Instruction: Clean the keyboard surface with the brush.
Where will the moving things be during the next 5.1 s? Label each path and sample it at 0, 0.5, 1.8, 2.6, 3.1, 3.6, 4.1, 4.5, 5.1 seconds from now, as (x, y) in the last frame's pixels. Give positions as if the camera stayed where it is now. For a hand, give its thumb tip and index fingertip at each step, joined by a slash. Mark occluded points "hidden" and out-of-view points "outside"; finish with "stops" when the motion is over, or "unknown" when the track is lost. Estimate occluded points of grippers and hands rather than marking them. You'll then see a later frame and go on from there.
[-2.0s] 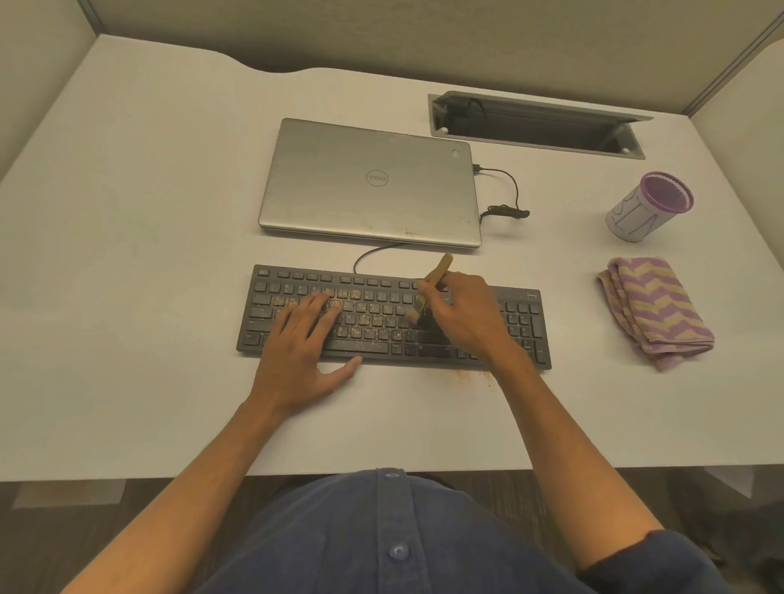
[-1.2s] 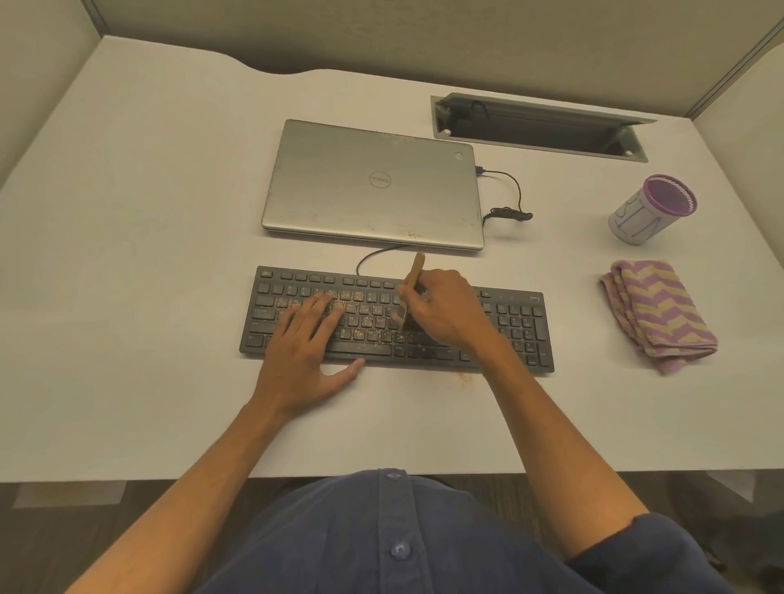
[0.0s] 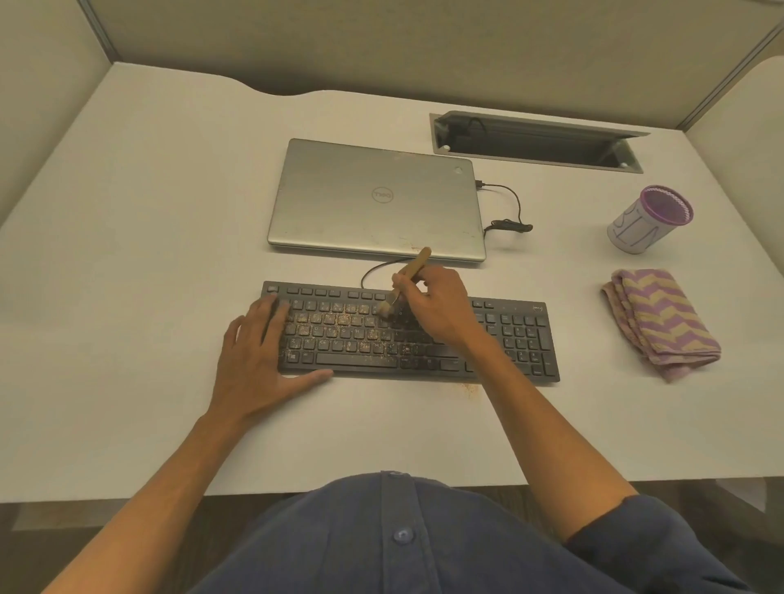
small wooden-handled brush: (404, 282) (387, 291) (382, 279) (366, 276) (366, 276) (360, 278) (353, 282) (361, 285) (349, 278)
right hand: (396, 274)/(394, 291) (377, 280)/(378, 297) (374, 268)/(371, 289) (357, 268)/(358, 284) (357, 268)/(356, 283) (353, 270)/(354, 289) (344, 275)/(353, 296) (349, 279)/(357, 300) (337, 274)/(341, 291)

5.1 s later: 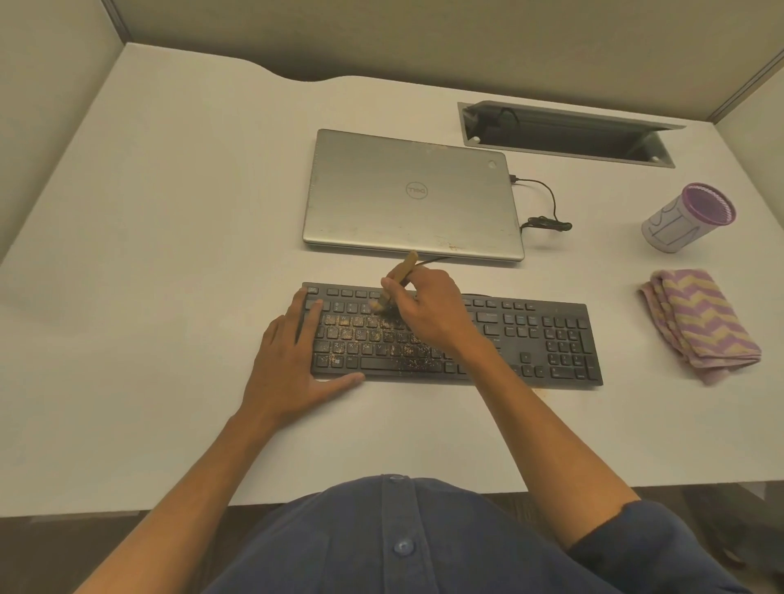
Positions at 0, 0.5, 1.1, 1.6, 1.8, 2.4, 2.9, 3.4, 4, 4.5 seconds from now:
small wooden-handled brush: (396, 282) (383, 280) (372, 282) (368, 292) (367, 292) (355, 290) (343, 290) (333, 281) (323, 283) (323, 288)
right hand: (384, 277)/(385, 294) (374, 272)/(377, 294) (363, 275)/(369, 295) (358, 285)/(366, 306) (356, 285)/(364, 308) (342, 285)/(355, 307) (333, 283)/(346, 306) (322, 277)/(337, 298) (309, 280)/(321, 304) (309, 285)/(327, 303)

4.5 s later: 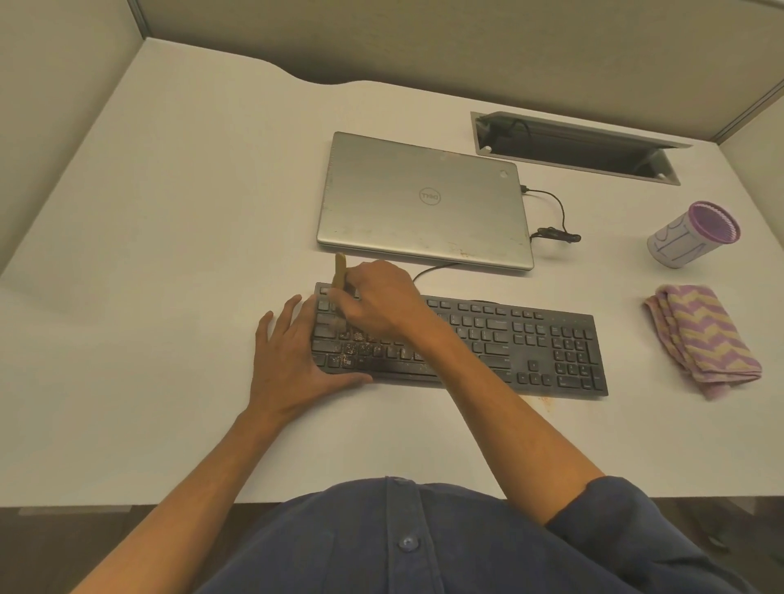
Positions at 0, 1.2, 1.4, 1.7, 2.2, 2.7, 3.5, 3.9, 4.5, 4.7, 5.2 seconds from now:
small wooden-handled brush: (339, 289) (342, 286) (339, 286) (341, 289) (334, 297) (332, 307) (350, 309) (348, 322) (338, 328) (336, 326) (351, 327)
right hand: (327, 285)/(343, 304) (334, 279)/(349, 302) (329, 283)/(346, 307) (333, 288)/(350, 312) (323, 292)/(340, 314) (321, 301)/(344, 320) (342, 306)/(361, 326) (336, 311)/(353, 331) (326, 322)/(342, 340) (326, 322)/(341, 342) (342, 319)/(356, 336)

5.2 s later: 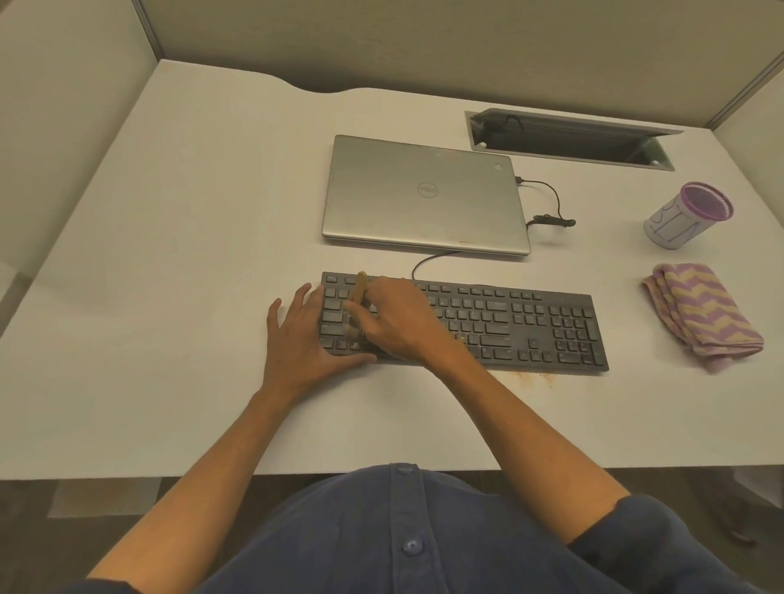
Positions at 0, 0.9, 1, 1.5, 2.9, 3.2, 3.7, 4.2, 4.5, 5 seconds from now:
small wooden-handled brush: (355, 307) (351, 311) (349, 308) (363, 309) (375, 285) (358, 286) (364, 290) (366, 281) (364, 283) (378, 287)
left hand: (375, 349)/(331, 287) (361, 347)/(330, 288) (344, 341)/(327, 288) (320, 318)/(322, 287) (327, 320)/(327, 289) (327, 320)/(327, 289) (328, 319)/(327, 288) (361, 336)/(333, 285) (373, 348)/(334, 284) (375, 353)/(336, 285)
right hand: (346, 300)/(360, 317) (342, 304)/(354, 320) (340, 303)/(354, 319) (353, 300)/(365, 318) (363, 276)/(366, 297) (347, 278)/(365, 296) (352, 282)/(369, 300) (357, 272)/(367, 293) (353, 277)/(364, 297) (367, 277)/(382, 298)

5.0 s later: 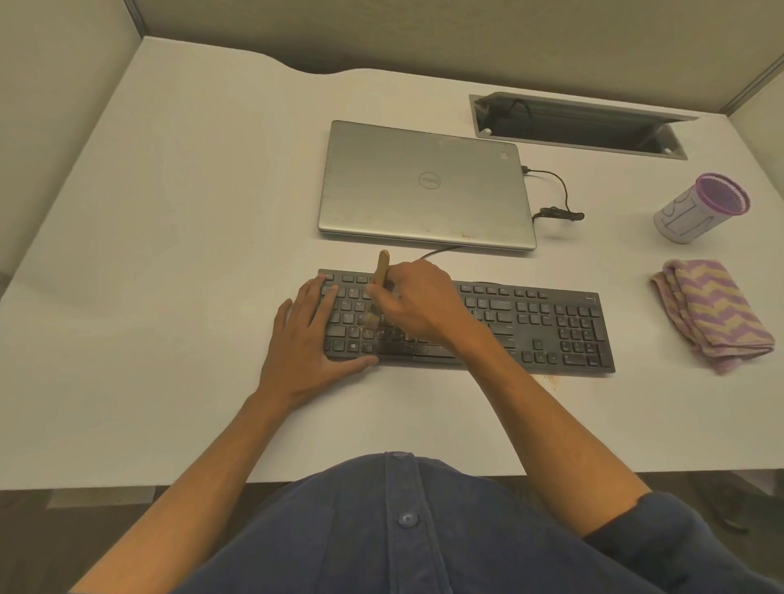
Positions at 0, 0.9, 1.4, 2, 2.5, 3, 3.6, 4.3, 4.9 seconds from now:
small wooden-handled brush: (377, 288) (375, 292) (366, 296) (367, 285) (367, 289) (367, 299) (385, 305) (391, 312) (388, 316)
left hand: (374, 356)/(333, 283) (374, 356)/(333, 284) (373, 355)/(333, 283) (374, 359)/(333, 284) (374, 357)/(333, 285) (373, 358)/(333, 285) (373, 359)/(333, 286) (374, 358)/(335, 287) (339, 335)/(332, 285)
right hand: (366, 278)/(382, 298) (360, 288)/(379, 306) (353, 288)/(374, 308) (355, 277)/(374, 301) (355, 285)/(372, 306) (355, 294)/(374, 312) (375, 292)/(393, 312) (380, 309)/(389, 331) (376, 308)/(383, 328)

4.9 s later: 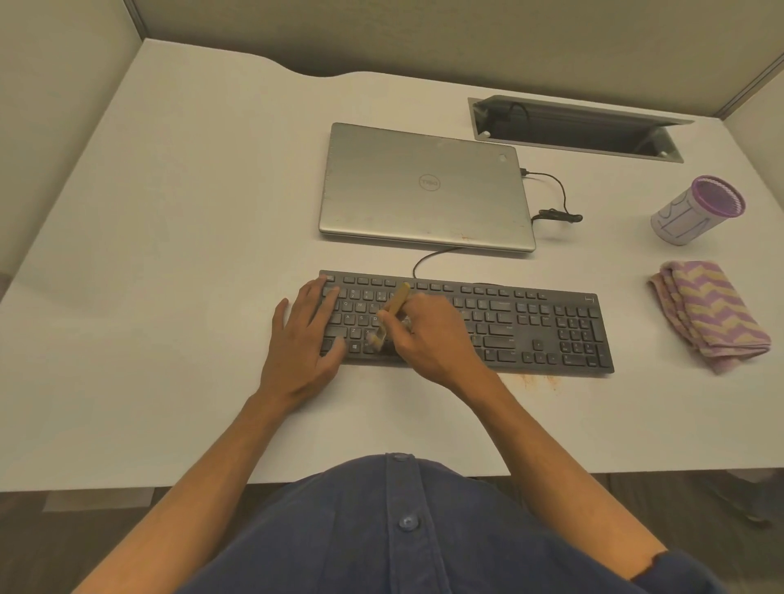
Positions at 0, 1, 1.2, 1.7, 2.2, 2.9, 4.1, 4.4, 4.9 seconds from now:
small wooden-handled brush: (390, 316) (370, 328) (378, 330) (402, 285) (404, 287) (404, 274) (414, 280) (426, 279) (429, 276)
left hand: (340, 336)/(333, 286) (324, 324)/(328, 285) (339, 328)/(333, 289) (370, 352)/(350, 300) (363, 351)/(347, 314) stops
right hand: (377, 308)/(384, 329) (359, 321)/(368, 345) (369, 316)/(376, 342) (393, 276)/(396, 295) (395, 274)/(403, 296) (397, 267)/(413, 286) (406, 273)/(422, 290) (417, 274)/(432, 291) (420, 270)/(430, 286)

